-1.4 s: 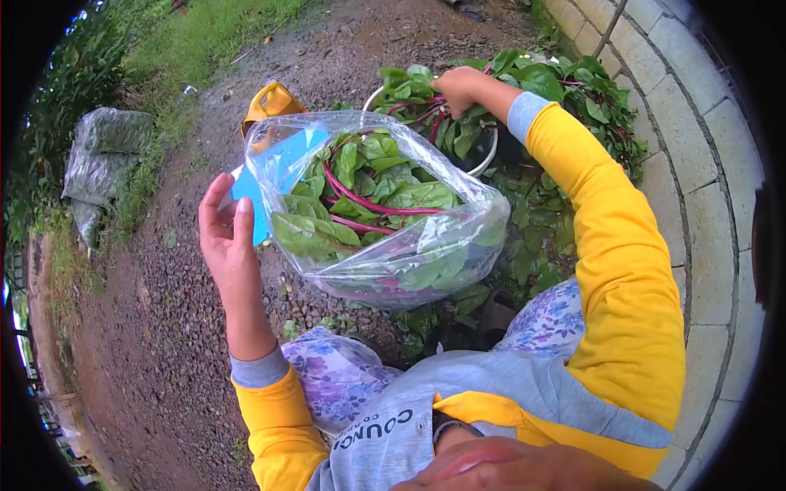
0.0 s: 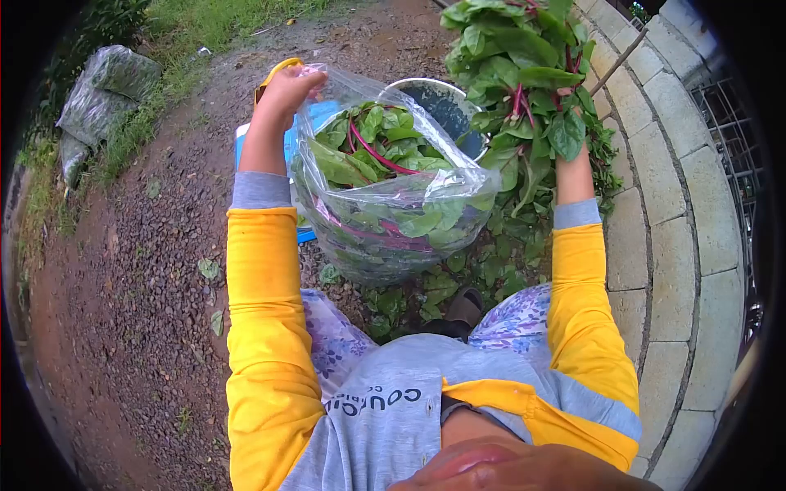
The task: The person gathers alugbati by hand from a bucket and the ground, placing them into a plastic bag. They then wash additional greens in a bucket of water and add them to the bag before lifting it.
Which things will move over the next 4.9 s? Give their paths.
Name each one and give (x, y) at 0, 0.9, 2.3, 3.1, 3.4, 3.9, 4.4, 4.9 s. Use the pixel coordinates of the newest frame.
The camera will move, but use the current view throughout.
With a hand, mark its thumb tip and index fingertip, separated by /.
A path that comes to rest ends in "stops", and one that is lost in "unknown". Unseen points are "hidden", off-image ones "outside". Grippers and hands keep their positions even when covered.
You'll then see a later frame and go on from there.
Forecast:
clear plastic bag of greens: (391, 196) (378, 219) (402, 221) (396, 219) (400, 212) (400, 206) stops
large bunch of alugbati: (518, 86) (349, 124) (397, 158) (371, 156) (377, 162) (421, 171) stops
left hand: (327, 73)/(322, 75) (283, 71)/(294, 62) (330, 76)/(321, 45) (322, 77)/(322, 52) (313, 70)/(313, 50) (307, 133)/(291, 127) (295, 93)/(299, 97) (294, 98)/(298, 102)
right hand: (558, 83)/(545, 67) (411, 130)/(392, 122) (440, 163)/(436, 151) (383, 131)/(379, 120) (373, 152)/(360, 122) (488, 172)/(495, 166) (522, 147)/(519, 127) (596, 167)/(593, 157)

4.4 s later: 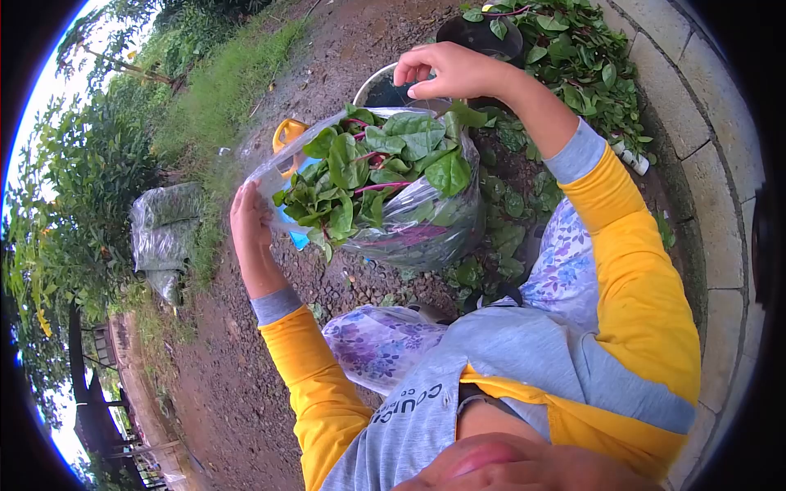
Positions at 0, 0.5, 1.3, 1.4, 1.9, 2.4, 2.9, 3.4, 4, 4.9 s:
clear plastic bag of greens: (387, 196) (384, 197) (381, 188) (381, 188) (370, 203) (372, 198) (375, 201) (358, 210) (391, 186) (403, 172)
large bunch of alugbati: (375, 169) (375, 169) (370, 167) (371, 168) (364, 184) (357, 167) (362, 172) (315, 188) (338, 166) (438, 130)
left hand: (249, 182)/(257, 180) (252, 184)/(260, 182) (415, 184)/(410, 135) (413, 181)/(412, 137) (411, 195)/(412, 154) (419, 162)/(407, 137) (422, 158)/(408, 135) (375, 161)/(340, 123) (260, 189)/(267, 196) (414, 134)/(407, 121)
right hand: (413, 97)/(404, 80) (532, 44)/(524, 37) (543, 76)/(541, 74) (517, 56)/(508, 51) (447, 130)/(448, 126) (434, 50)/(424, 53) (468, 111)/(453, 102) (443, 79)/(426, 77) (347, 177)/(315, 165) (559, 87)/(551, 73)

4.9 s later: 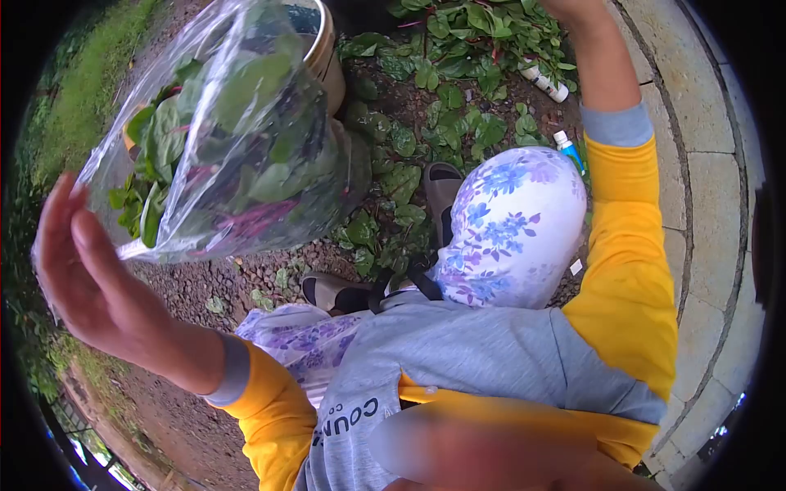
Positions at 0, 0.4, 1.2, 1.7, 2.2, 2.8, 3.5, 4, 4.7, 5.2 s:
clear plastic bag of greens: (233, 153) (239, 169) stops
left hand: (133, 202)/(125, 161) (435, 151)/(433, 139) (439, 143)/(436, 132) (443, 145)/(439, 135) (447, 144)/(444, 135) (449, 136)/(446, 129) (442, 131)/(441, 129) (449, 145)/(448, 140) (471, 84)/(460, 64) outside
right hand: outside (549, 103)/(547, 101) outside outside outside outside outside outside (528, 1)/outside (536, 7)/outside

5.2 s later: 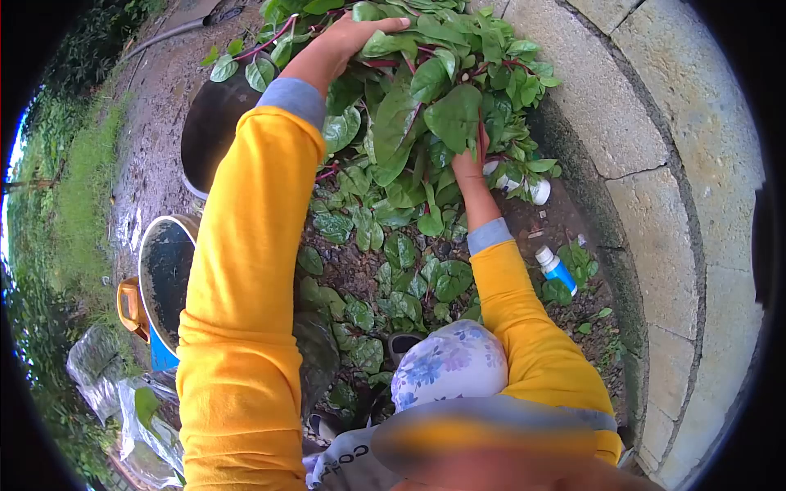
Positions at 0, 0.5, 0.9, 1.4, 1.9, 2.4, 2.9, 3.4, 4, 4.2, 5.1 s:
leafy bunch of red-stemmed alugbati: (448, 80) (456, 108) (501, 197) (475, 254) (470, 266) stops
small bundle of alugbati stems: hidden hidden hidden hidden hidden hidden (340, 291) (327, 310) (328, 317) (331, 323) (329, 330)
left hand: (407, 27)/(386, 22) (463, 161)/(481, 133) (467, 281)/(484, 272) (458, 366)/(473, 355) (414, 345)/(421, 328) (381, 333)/(377, 315) (360, 324)/(362, 318) (344, 332)/(354, 327) stops
right hand: (454, 122)/(467, 100) (474, 216)/(487, 196) (550, 253)/(531, 230) (541, 246)/(529, 229) (556, 278)/(557, 266) (481, 240)/(471, 234) (378, 300)/(360, 292) (397, 326)/(404, 321) (352, 338)/(352, 329) (374, 318)/(370, 310) (368, 361)/(355, 359)

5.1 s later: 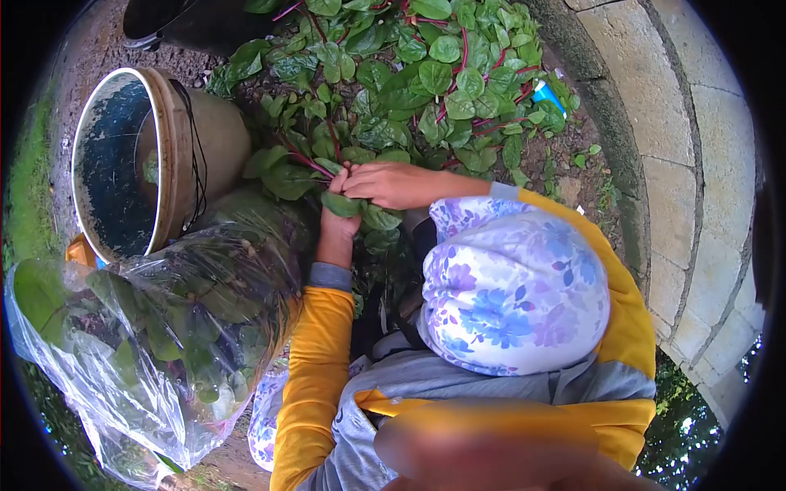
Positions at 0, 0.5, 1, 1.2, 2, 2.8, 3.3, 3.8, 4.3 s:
leafy bunch of red-stemmed alugbati: (467, 80) (467, 80) (467, 80) (472, 74) (488, 29) (375, 87) (375, 87) (375, 87) (357, 73)
small bundle of alugbati stems: (313, 169) (312, 170) (307, 169) (306, 168) (295, 161) (306, 173) (306, 170) (309, 178) (307, 179)
left hand: (335, 171)/(345, 166) (347, 170)/(342, 168) (345, 174)/(339, 169) (345, 174)/(339, 169) (340, 171)/(332, 168) (348, 181)/(341, 177) (346, 169)/(347, 167) (349, 178)/(346, 172) (349, 177)/(345, 171)
right hand: (372, 194)/(355, 192) (485, 119)/(495, 118) (516, 84)/(510, 85) (507, 68)/(504, 71) (483, 51)/(504, 46) (401, 93)/(403, 83) (365, 182)/(372, 178) (416, 86)/(404, 64) (411, 63)/(414, 47)

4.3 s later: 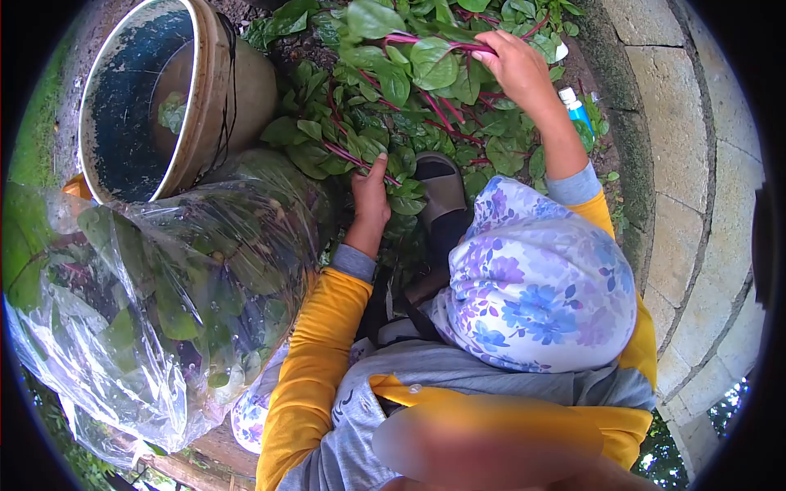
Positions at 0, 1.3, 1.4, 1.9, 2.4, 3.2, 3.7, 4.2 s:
leafy bunch of red-stemmed alugbati: (424, 52) (380, 96) (380, 90) (354, 123) (365, 124) (370, 109) stops
left hand: (383, 155)/(379, 148) (399, 145)/(393, 137) (398, 144)/(392, 136) (379, 146)/(374, 138) (379, 147)/(373, 136) (385, 147)/(386, 138) stops
right hand: (478, 56)/(482, 41) (422, 129)/(428, 94) (420, 124)/(425, 95) (400, 169)/(395, 133) (437, 187)/(440, 165) (447, 175)/(451, 155) (543, 164)/(538, 156) (403, 166)/(405, 155)

